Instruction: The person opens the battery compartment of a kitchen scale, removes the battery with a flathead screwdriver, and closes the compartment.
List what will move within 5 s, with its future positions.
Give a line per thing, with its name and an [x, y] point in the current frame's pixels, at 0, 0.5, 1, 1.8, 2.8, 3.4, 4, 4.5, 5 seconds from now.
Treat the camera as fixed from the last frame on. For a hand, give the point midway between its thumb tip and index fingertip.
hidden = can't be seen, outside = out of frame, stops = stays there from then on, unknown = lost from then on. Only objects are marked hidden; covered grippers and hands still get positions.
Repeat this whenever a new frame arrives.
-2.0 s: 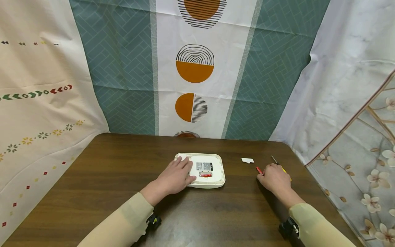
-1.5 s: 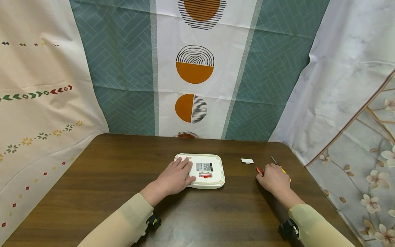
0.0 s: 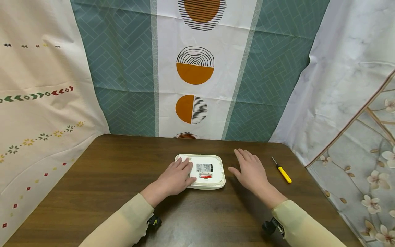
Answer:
red battery: [207, 177] [207, 177] [207, 177] [207, 177] [205, 177] [207, 175] [215, 170] [223, 167] [233, 165]

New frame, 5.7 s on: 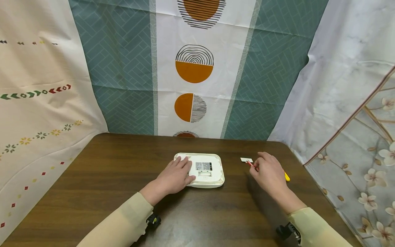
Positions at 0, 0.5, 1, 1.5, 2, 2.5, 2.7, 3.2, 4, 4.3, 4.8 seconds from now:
right hand: [255, 170] [259, 172] [257, 175] [256, 175] [254, 175] [251, 166] [252, 162] [253, 156] [250, 159] [249, 160] [248, 162]

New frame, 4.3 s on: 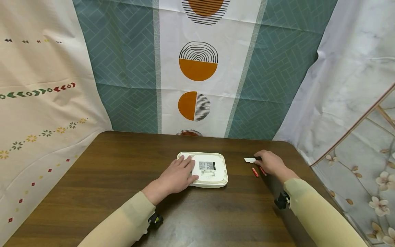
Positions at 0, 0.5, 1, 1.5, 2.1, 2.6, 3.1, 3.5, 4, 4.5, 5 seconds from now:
white battery compartment cover: [250, 160] [250, 160] [250, 158] [249, 155] [244, 156] [237, 157] [227, 161] [220, 164] [210, 170] [208, 173] [207, 173]
right hand: [254, 160] [253, 162] [253, 163] [252, 159] [247, 160] [240, 161] [231, 164] [223, 166] [215, 172] [212, 176] [212, 176]

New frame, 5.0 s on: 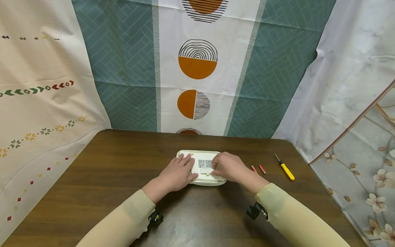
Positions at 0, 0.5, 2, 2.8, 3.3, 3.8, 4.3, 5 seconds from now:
right hand: [212, 175] [211, 174] [211, 165] [211, 166] [210, 165] [210, 165] [212, 167] [214, 174]

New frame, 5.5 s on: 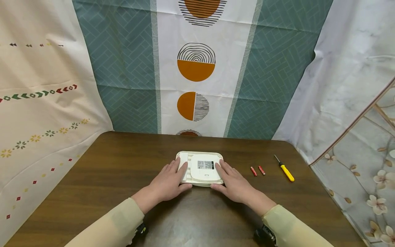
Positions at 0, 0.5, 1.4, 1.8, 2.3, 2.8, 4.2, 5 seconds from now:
white and pale green kitchen scale: [201, 169] [200, 169] [200, 168] [194, 168] [183, 171] [183, 171] [199, 167] [202, 164]
white battery compartment cover: [206, 174] [206, 174] [206, 172] [201, 173] [188, 176] [188, 176] [205, 171] hidden
left hand: [187, 175] [187, 175] [187, 175] [194, 174] [180, 170] [174, 177] [191, 175] [199, 168]
right hand: [212, 175] [211, 176] [211, 175] [209, 173] [202, 176] [198, 180] [212, 176] [219, 168]

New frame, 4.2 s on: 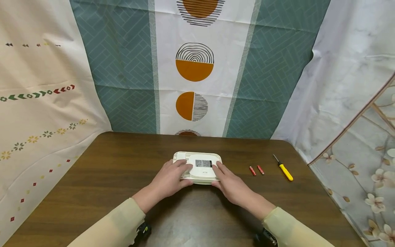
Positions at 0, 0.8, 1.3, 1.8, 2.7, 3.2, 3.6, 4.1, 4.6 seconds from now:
white and pale green kitchen scale: [197, 167] [201, 164] [206, 161] [206, 157] [205, 157] [205, 160] [205, 162] [205, 164] [204, 166]
left hand: [190, 175] [198, 168] [198, 160] [195, 153] [189, 148] [189, 150] [189, 156] [188, 164] [187, 166]
right hand: [211, 176] [217, 168] [222, 157] [226, 154] [223, 156] [222, 156] [222, 157] [219, 156] [216, 158]

